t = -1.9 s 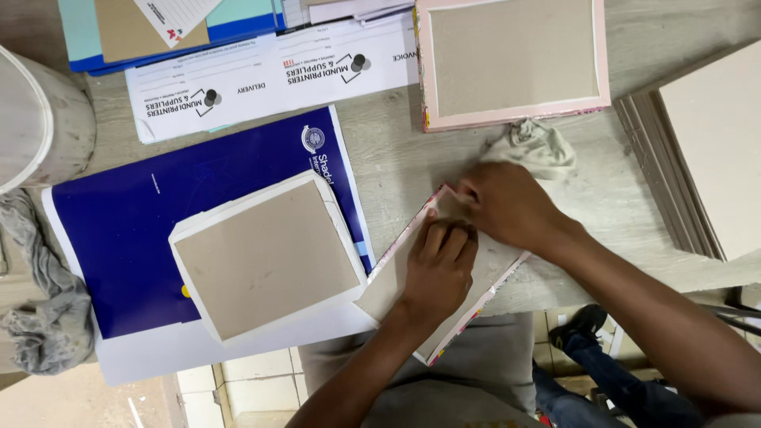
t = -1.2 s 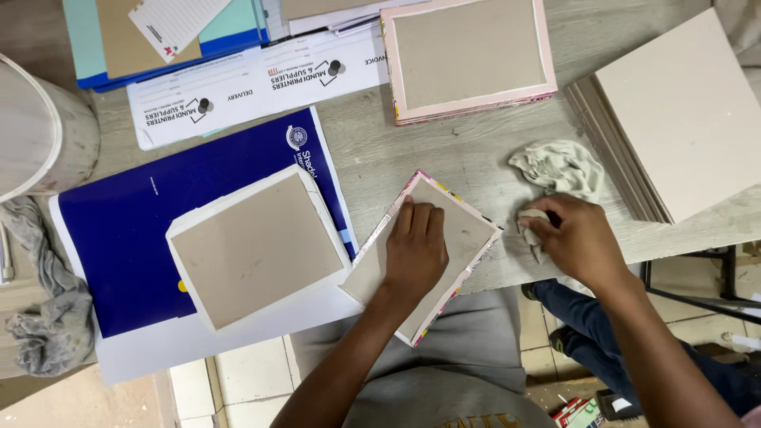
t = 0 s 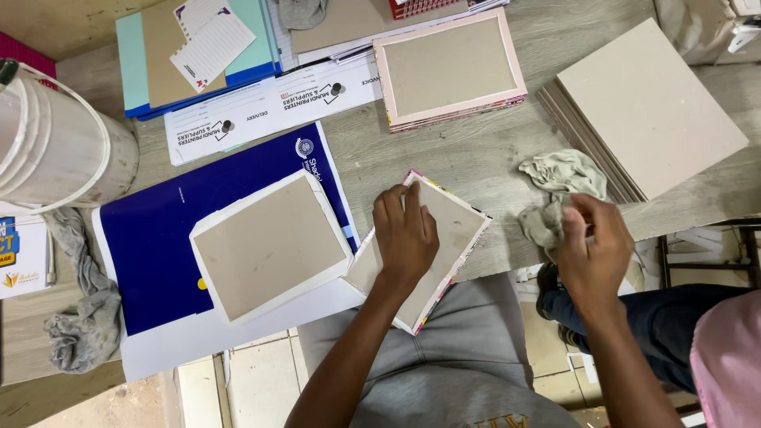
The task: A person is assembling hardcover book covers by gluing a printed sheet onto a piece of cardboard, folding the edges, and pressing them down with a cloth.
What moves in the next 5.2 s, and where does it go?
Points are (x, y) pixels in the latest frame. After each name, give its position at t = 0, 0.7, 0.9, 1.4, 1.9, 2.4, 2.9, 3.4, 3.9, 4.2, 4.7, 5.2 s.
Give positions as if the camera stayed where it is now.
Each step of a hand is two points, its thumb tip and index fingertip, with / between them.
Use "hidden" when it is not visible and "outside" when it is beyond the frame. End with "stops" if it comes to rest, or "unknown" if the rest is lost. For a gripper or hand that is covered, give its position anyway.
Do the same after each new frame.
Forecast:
floral-covered cardboard book cover: (419, 252) (427, 254) (436, 258) (454, 271) (445, 278) (449, 285) (451, 300) (447, 303) (440, 298) (426, 279) (408, 247) (456, 335)
left hand: (419, 207)/(416, 184) (398, 196)/(408, 182) (395, 200)/(402, 194) (402, 234)/(409, 220) (395, 248)/(397, 236) (402, 275)/(414, 212) (376, 249)/(412, 231) (368, 252)/(402, 238) (348, 245)/(384, 234) (314, 243)/(351, 225) (284, 244)/(253, 225) (455, 293)/(463, 302)
right hand: (570, 214)/(570, 199) (515, 244)/(475, 248) (513, 226)/(489, 258) (552, 183)/(510, 222) (547, 212)/(543, 264) (535, 205)/(507, 218) (522, 224)/(495, 228) (508, 225)/(530, 266) (493, 220)/(504, 268) (486, 246)/(510, 281) (500, 263)/(510, 290) (451, 295)/(481, 290)

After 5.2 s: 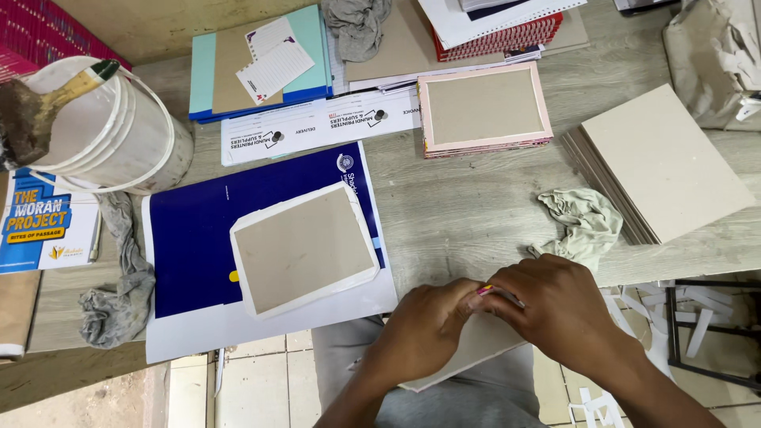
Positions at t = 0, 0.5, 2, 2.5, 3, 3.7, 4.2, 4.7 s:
floral-covered cardboard book cover: (476, 338) (463, 325) (469, 296) (500, 318) (503, 318) (499, 331) (481, 295) (461, 263)
left hand: (480, 295)/(484, 308) (467, 300)/(468, 301) (400, 226)/(424, 234) (483, 274)/(481, 281) (492, 263)/(488, 281) (488, 265)/(498, 273) (413, 246)/(434, 253) (427, 207)/(434, 204)
right hand: (474, 301)/(501, 300) (490, 291)/(481, 296) (503, 274)/(528, 302) (488, 287)/(487, 299) (487, 286)/(504, 301) (499, 275)/(501, 303) (540, 249)/(530, 248) (504, 208)/(498, 201)

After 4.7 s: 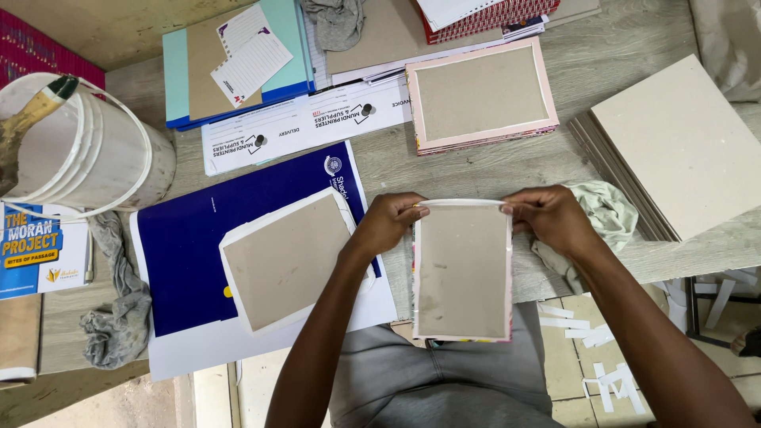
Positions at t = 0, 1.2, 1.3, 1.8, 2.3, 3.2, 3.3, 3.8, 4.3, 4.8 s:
floral-covered cardboard book cover: (463, 270) (462, 274) (460, 276) (456, 277) (456, 275) (454, 278) (456, 280) (458, 280) (457, 279) (491, 308)
pale green cloth: (598, 222) (590, 213) (585, 200) (529, 165) (516, 169) (538, 177) (556, 188) (579, 204) stops
left hand: (423, 212)/(431, 207) (455, 244)/(473, 216) (455, 245)/(472, 218) (453, 246)/(456, 229) (448, 248)/(456, 235) (446, 243)/(456, 237) (447, 244)/(457, 236) (433, 241)/(455, 227) (394, 217)/(402, 200) (424, 248)/(447, 261)
right hand: (507, 210)/(499, 202) (554, 276)/(541, 255) (548, 247)/(540, 224) (468, 214)/(464, 216) (461, 214)/(455, 220) (498, 236)/(490, 241) (528, 255)/(519, 251) (537, 256)/(562, 216) (498, 309)/(487, 303) (557, 268)/(541, 283)

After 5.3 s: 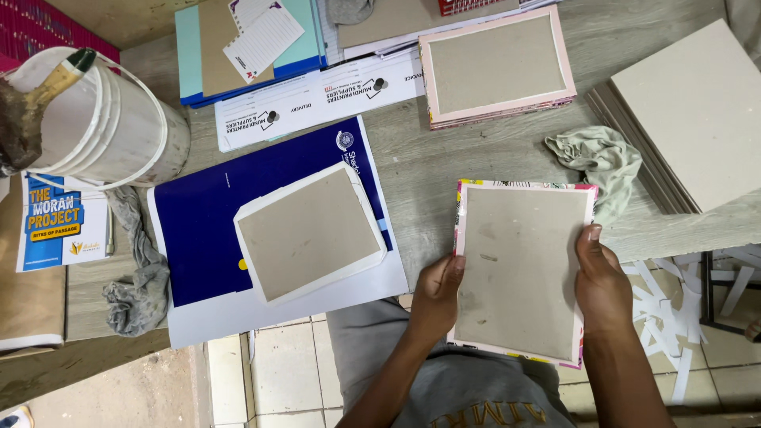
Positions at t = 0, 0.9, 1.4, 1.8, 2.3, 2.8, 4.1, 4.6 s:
floral-covered cardboard book cover: (521, 272) (513, 255) (493, 262) (468, 245) (494, 226) (482, 217) (462, 205) (466, 208)
left hand: (461, 258)/(462, 284) (448, 291)/(460, 319) (423, 259)/(438, 266) (401, 247)/(414, 257) (460, 302)/(469, 290) (443, 285)/(449, 297) (459, 280)/(465, 281) (448, 279)/(459, 298)
right hand: (586, 221)/(574, 249) (597, 217)/(558, 220) (559, 217)/(545, 232) (547, 251)/(522, 263) (551, 235)/(531, 243) (518, 283)/(514, 287) (485, 266)/(482, 306) (554, 249)/(514, 285)

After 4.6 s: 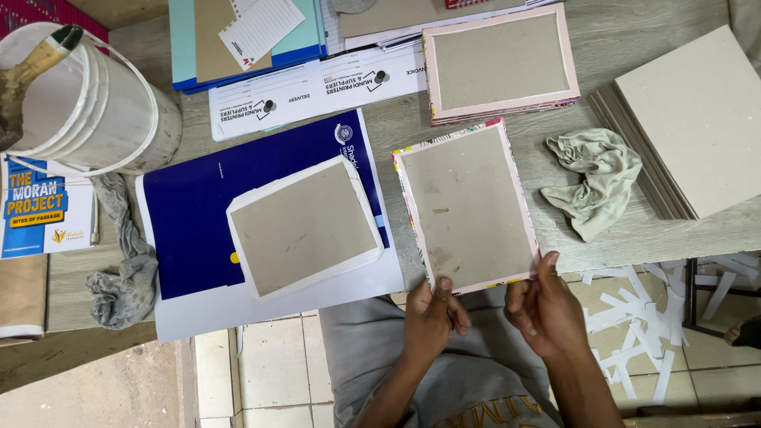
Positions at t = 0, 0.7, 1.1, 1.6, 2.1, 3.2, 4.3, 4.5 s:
floral-covered cardboard book cover: (467, 207) (480, 121) (496, 60) (493, 77) (482, 117) (501, 91) (489, 66) (489, 66)
stack of pink floral book covers: (501, 63) (501, 63) (501, 63) (494, 70) (484, 95) (502, 79) (489, 70) (489, 70)
left hand: (447, 278)/(457, 297) (423, 92)/(422, 86) (443, 43)/(437, 61) (441, 78)/(432, 66) (422, 129)/(391, 61) (435, 101)/(406, 54) (239, 234)/(217, 225) (243, 243)/(219, 239)
right hand: (554, 251)/(513, 285) (566, 132)/(573, 107) (546, 43)/(564, 59) (544, 63)/(575, 21) (536, 124)/(578, 48) (562, 83)/(579, 42) (409, 163)/(402, 160) (352, 203)/(367, 184)

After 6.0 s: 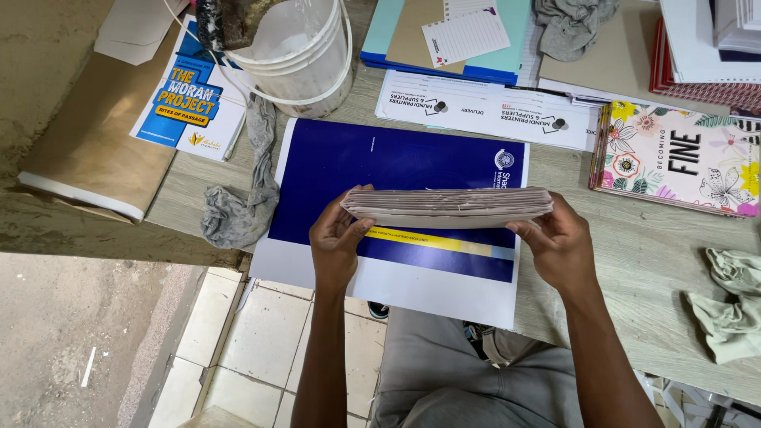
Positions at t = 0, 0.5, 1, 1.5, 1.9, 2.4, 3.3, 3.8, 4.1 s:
stack of cardboard on white-edged sheets: (447, 208) (448, 236) stops
wide wooden glue brush: (238, 17) (238, 17) (238, 17) (224, 20) (513, 37) (583, 172) (444, 140) (453, 149) (498, 153)
left hand: (375, 220)/(359, 187) (393, 199)/(383, 180) (389, 196)/(384, 189) (284, 14)/outside (498, 73)/(484, 62) (485, 249)/(439, 207) (477, 264)/(444, 216) stops
right hand: (511, 225)/(519, 195) (497, 239)/(501, 232) (504, 245)/(520, 256) (543, 253)/(539, 267) (524, 254)/(542, 192) (576, 202)/(611, 214) (449, 169)/(453, 154) (464, 181)/(465, 156) (491, 183)/(498, 165)

